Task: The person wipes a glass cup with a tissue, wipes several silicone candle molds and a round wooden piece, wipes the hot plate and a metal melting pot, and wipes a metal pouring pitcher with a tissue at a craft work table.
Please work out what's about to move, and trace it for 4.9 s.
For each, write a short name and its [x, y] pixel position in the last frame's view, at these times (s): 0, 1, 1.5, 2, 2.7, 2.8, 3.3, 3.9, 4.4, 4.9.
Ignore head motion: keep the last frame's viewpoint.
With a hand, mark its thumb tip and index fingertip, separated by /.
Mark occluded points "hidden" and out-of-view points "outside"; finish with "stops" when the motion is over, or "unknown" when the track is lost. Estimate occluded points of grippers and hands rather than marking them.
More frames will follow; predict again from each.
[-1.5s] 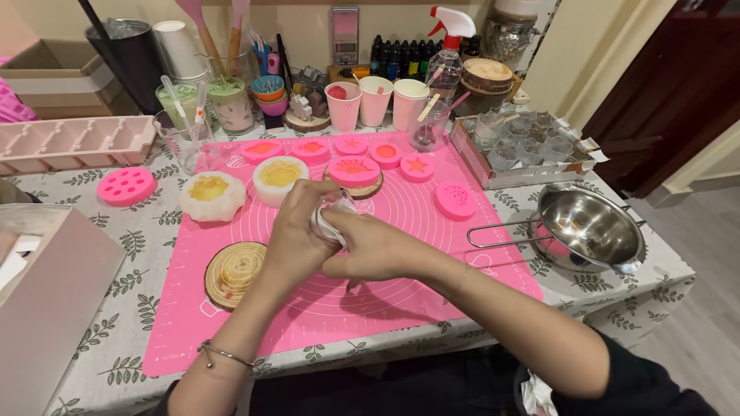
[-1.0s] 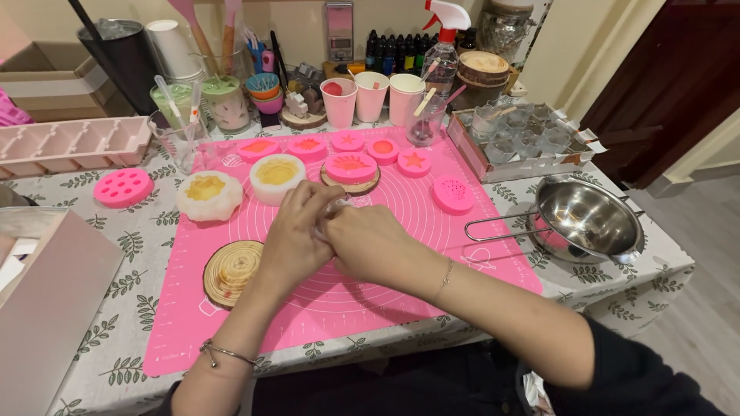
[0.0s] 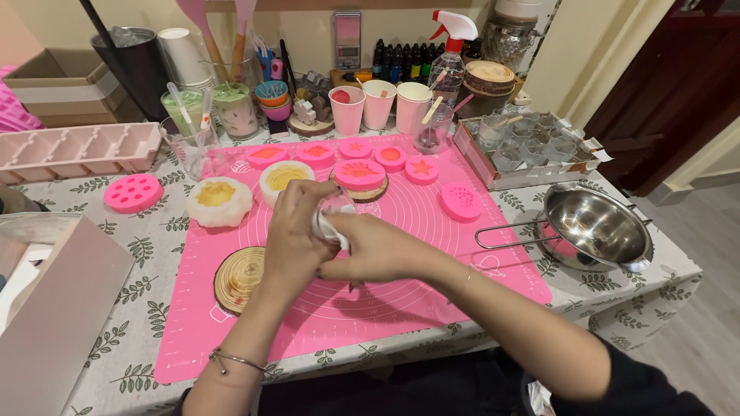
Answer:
clear glass cup: [332, 217] [330, 218] [326, 222] [328, 217] [323, 224] [312, 222] [289, 229] [294, 204] [330, 211] [332, 217]
white tissue: [331, 226] [334, 213] [328, 221] [329, 226] [344, 212] [332, 212] [326, 254] [357, 233] [375, 232] [381, 236]
left hand: [332, 236]/[333, 188] [338, 232]/[336, 192] [327, 229]/[332, 191] [337, 231]/[330, 186] [348, 238]/[335, 178] [330, 226]/[324, 173] [267, 220]/[304, 182] [332, 212]/[304, 182] [351, 228]/[330, 194] [350, 234]/[319, 183]
right hand: [321, 274]/[318, 254] [293, 280]/[338, 244] [296, 285]/[329, 231] [316, 250]/[309, 241] [383, 223]/[357, 217] [360, 224]/[332, 206] [350, 228]/[335, 240] [380, 234]/[357, 230] [394, 228]/[387, 226] [398, 226]/[402, 213]

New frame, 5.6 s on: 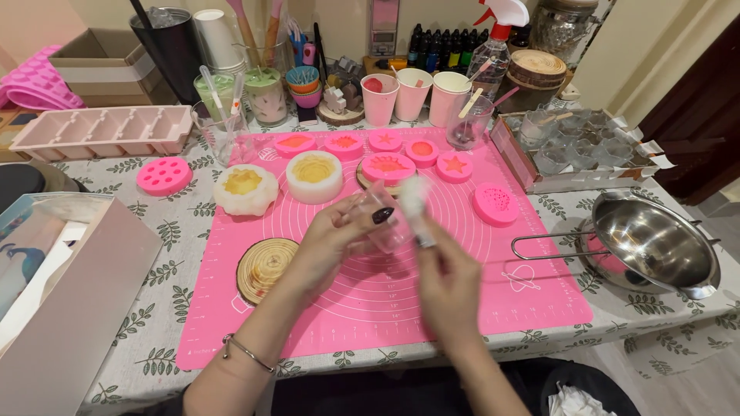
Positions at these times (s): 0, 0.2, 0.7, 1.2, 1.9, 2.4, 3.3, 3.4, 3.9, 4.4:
clear glass cup: [380, 220] [379, 222] [368, 228] [373, 228] [384, 242] [392, 250] [353, 216] [355, 217] [327, 212] [192, 160]
white tissue: [415, 206] [396, 194] [383, 208] [388, 245] [386, 240] [381, 207] [404, 254] [404, 255] [406, 251] [398, 262]
left hand: [376, 212]/[383, 188] [384, 219]/[394, 196] [367, 213]/[355, 172] [378, 217]/[350, 162] [412, 259]/[377, 200] [415, 272]/[387, 206] [379, 226]/[334, 173] [385, 231]/[333, 169] [313, 192]/[291, 154] [200, 149]/[159, 128]
right hand: [427, 238]/[427, 207] [403, 236]/[394, 205] [398, 224]/[381, 206] [409, 221]/[381, 224] [416, 229]/[389, 229] [416, 229]/[394, 226] [407, 258]/[399, 249] [408, 259]/[400, 249] [416, 262]/[400, 253] [407, 270]/[394, 256]

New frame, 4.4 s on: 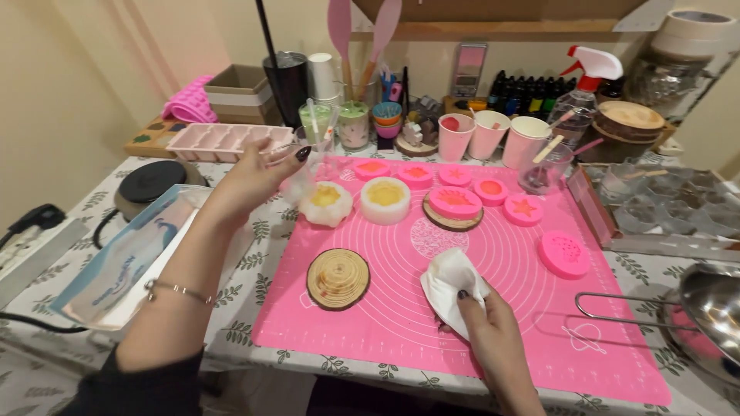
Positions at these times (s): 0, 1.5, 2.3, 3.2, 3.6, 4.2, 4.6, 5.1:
clear glass cup: [289, 169] hidden [425, 227] [304, 185] [279, 182] [273, 171] [267, 166] [275, 195]
white tissue: [453, 287] [439, 236] [432, 274] [472, 283] [463, 286] [475, 282] [375, 301] [397, 275]
round wooden slice with rings: [338, 278] [338, 278] [338, 278] [338, 278] [338, 278] [338, 278] [338, 278] [304, 258]
left hand: [298, 161]/[269, 141] [427, 229]/[443, 225] [405, 209]/[438, 218] [327, 202]/[278, 139] [291, 182]/[260, 163] [287, 180]/[255, 157] [288, 179]/[236, 128] [293, 203]/[245, 161]
right hand: [461, 296]/[450, 281] [453, 282]/[431, 247] [469, 308]/[441, 286] [501, 294]/[484, 274] [491, 295]/[480, 277] [500, 295]/[488, 276] [349, 326]/[374, 246] [314, 270]/[339, 229]

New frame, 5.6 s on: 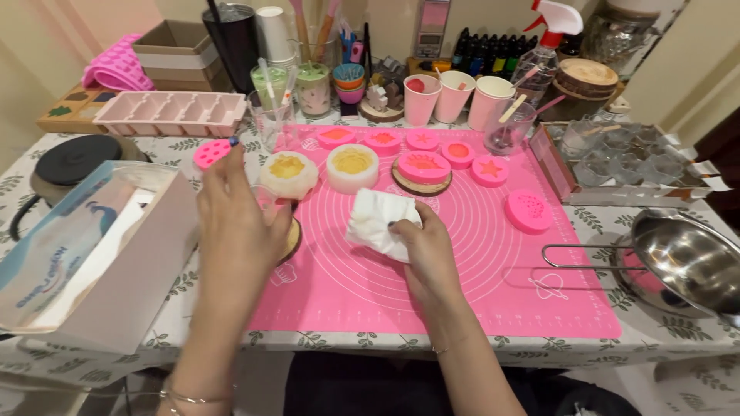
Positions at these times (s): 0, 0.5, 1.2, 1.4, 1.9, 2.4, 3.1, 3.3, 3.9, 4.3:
clear glass cup: [268, 210] [254, 220] stops
white tissue: [382, 223] [433, 218] [420, 243] [406, 238] [523, 255] outside hidden hidden hidden hidden
left hand: [287, 202]/[235, 145] [426, 246]/[417, 214] [394, 244]/[404, 222] [371, 210]/[370, 177] [502, 220]/[495, 170] outside [707, 412]/[703, 412] [699, 399]/[691, 404] [596, 284]/[600, 241] [543, 298]/[550, 239]
right hand: [396, 225]/[404, 196] [450, 220]/[449, 205] [439, 227]/[432, 218] [436, 242]/[426, 239] [552, 255]/[558, 234] outside outside outside [663, 348]/[632, 319] [605, 262]/[573, 241]

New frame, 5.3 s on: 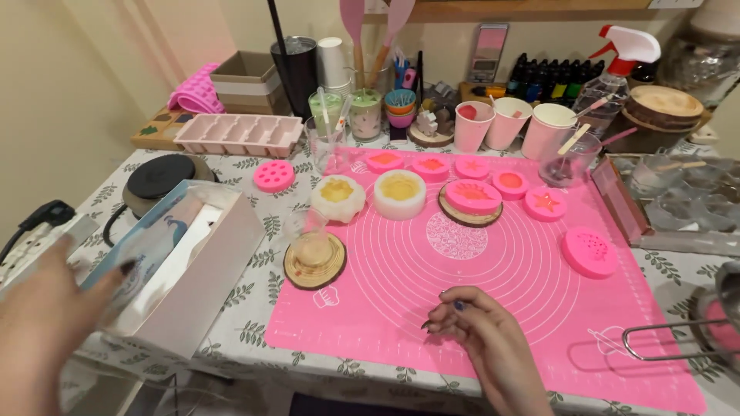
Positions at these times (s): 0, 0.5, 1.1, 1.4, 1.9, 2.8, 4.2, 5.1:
white and blue tissue box: [173, 266] [82, 191] [7, 131] [26, 92] [114, 115] [179, 73] [199, 95] [199, 95]
rolled pink silicone heart mold: [195, 91] [195, 91] [195, 91] [214, 81] [245, 91] [244, 101] stops
right hand: [462, 308]/[444, 300] [438, 308]/[431, 295] [219, 152]/[222, 140] [199, 121]/[182, 91] [226, 119]/[227, 107] [240, 83]/[248, 72] [235, 72]/[232, 64] [361, 194]/[369, 183]

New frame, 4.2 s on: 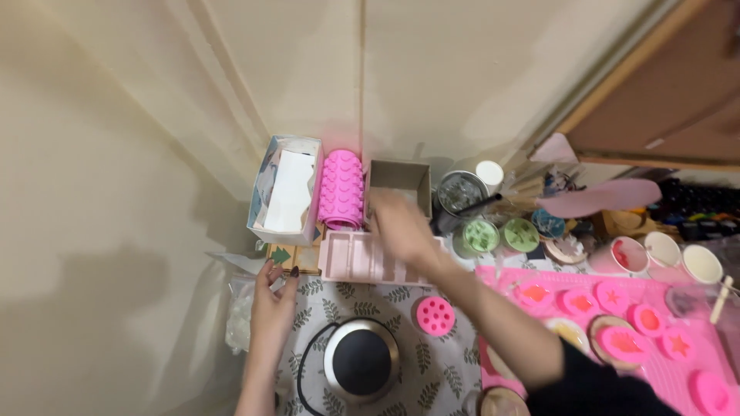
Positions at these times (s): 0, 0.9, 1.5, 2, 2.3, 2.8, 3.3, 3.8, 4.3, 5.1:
round wooden slice with rings: [503, 404] [503, 404] [503, 404] [503, 404] [503, 404] [503, 404] [503, 404] outside outside outside
left hand: [295, 277]/[270, 261] [435, 333]/[419, 293] [449, 368]/[422, 325] [439, 369]/[410, 327] [444, 366]/[422, 326] outside/[518, 372] outside/[511, 386] outside/[512, 388] outside/[510, 383] outside/[514, 383]
right hand: [378, 215]/[368, 199] outside outside outside outside outside outside outside/[515, 395] outside/[518, 399] outside/[519, 398]

